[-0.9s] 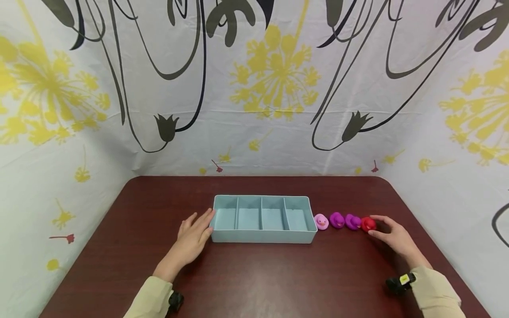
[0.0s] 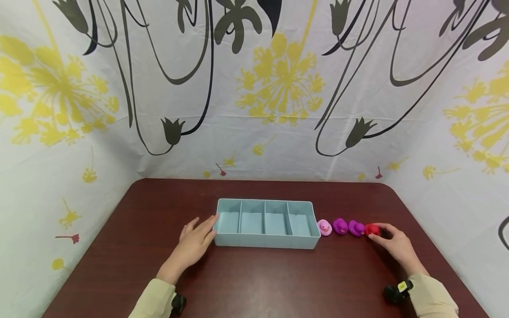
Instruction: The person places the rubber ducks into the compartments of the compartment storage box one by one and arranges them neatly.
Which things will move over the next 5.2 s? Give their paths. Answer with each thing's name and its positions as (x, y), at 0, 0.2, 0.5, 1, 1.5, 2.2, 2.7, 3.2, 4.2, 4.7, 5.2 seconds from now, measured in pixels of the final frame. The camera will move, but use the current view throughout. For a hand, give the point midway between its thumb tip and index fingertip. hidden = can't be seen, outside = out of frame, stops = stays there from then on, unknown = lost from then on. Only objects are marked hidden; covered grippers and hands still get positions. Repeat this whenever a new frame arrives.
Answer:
red rubber duck: (372, 231) (373, 231) (374, 226) (372, 218) (359, 213) (337, 212) (321, 212) (306, 211) (272, 210) (254, 207) (238, 208)
right hand: (375, 230) (377, 230) (379, 227) (378, 218) (363, 214) (341, 213) (325, 213) (310, 212) (276, 211) (258, 208) (241, 209)

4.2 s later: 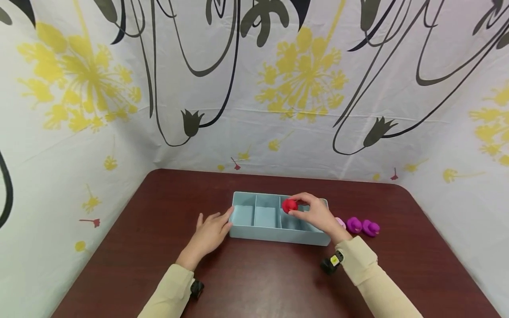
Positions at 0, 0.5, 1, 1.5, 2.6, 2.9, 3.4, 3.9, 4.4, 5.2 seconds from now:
red rubber duck: (289, 206) (272, 202) (255, 202) (245, 207) (243, 213) stops
right hand: (293, 207) (275, 203) (258, 204) (247, 210) (246, 213) (246, 213) (245, 210) (249, 205) (261, 198) (289, 198)

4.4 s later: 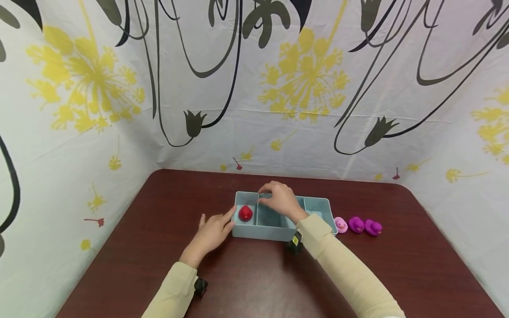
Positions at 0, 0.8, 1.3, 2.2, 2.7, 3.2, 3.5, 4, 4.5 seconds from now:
right hand: (263, 198) (290, 198) (304, 197) (324, 196) (333, 196) (346, 198) (357, 203) (373, 211) (387, 219)

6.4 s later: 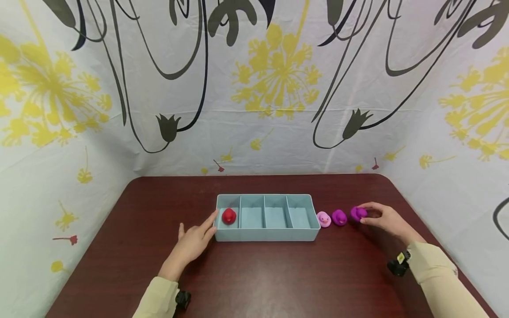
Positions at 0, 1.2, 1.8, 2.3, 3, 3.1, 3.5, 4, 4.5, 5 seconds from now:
purple rubber duck: (359, 214) (348, 209) (341, 206) (332, 206) (320, 205) (319, 205) (311, 204) (295, 204) (281, 202) (273, 202)
right hand: (363, 214) (353, 210) (345, 206) (337, 205) (326, 205) (324, 204) (316, 204) (300, 204) (286, 202) (278, 202)

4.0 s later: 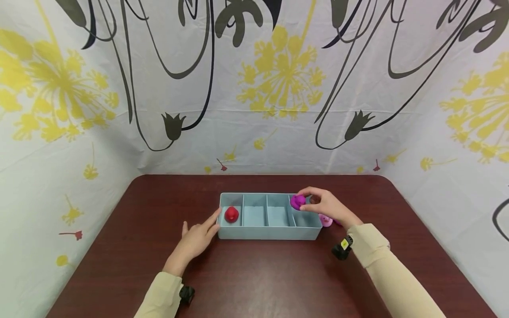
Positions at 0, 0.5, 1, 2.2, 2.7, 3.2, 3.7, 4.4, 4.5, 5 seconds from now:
purple rubber duck: (297, 202) (284, 200) (276, 201) (256, 210) (253, 215) stops
right hand: (303, 203) (289, 201) (281, 201) (259, 212) (257, 216) (258, 217) (257, 214) (264, 207) (266, 206) (275, 205)

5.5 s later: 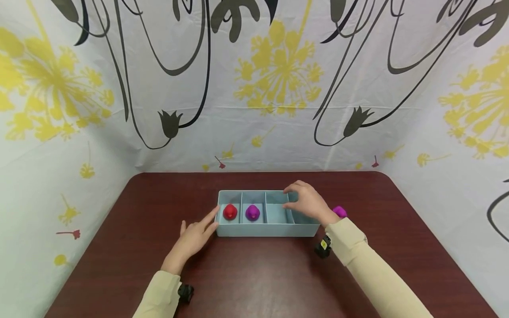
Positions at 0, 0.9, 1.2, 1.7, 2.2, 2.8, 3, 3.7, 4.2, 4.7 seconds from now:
right hand: (287, 201) (313, 199) (322, 199) (337, 203) (344, 209) (345, 215) (344, 215) (346, 214) (347, 209) (343, 204)

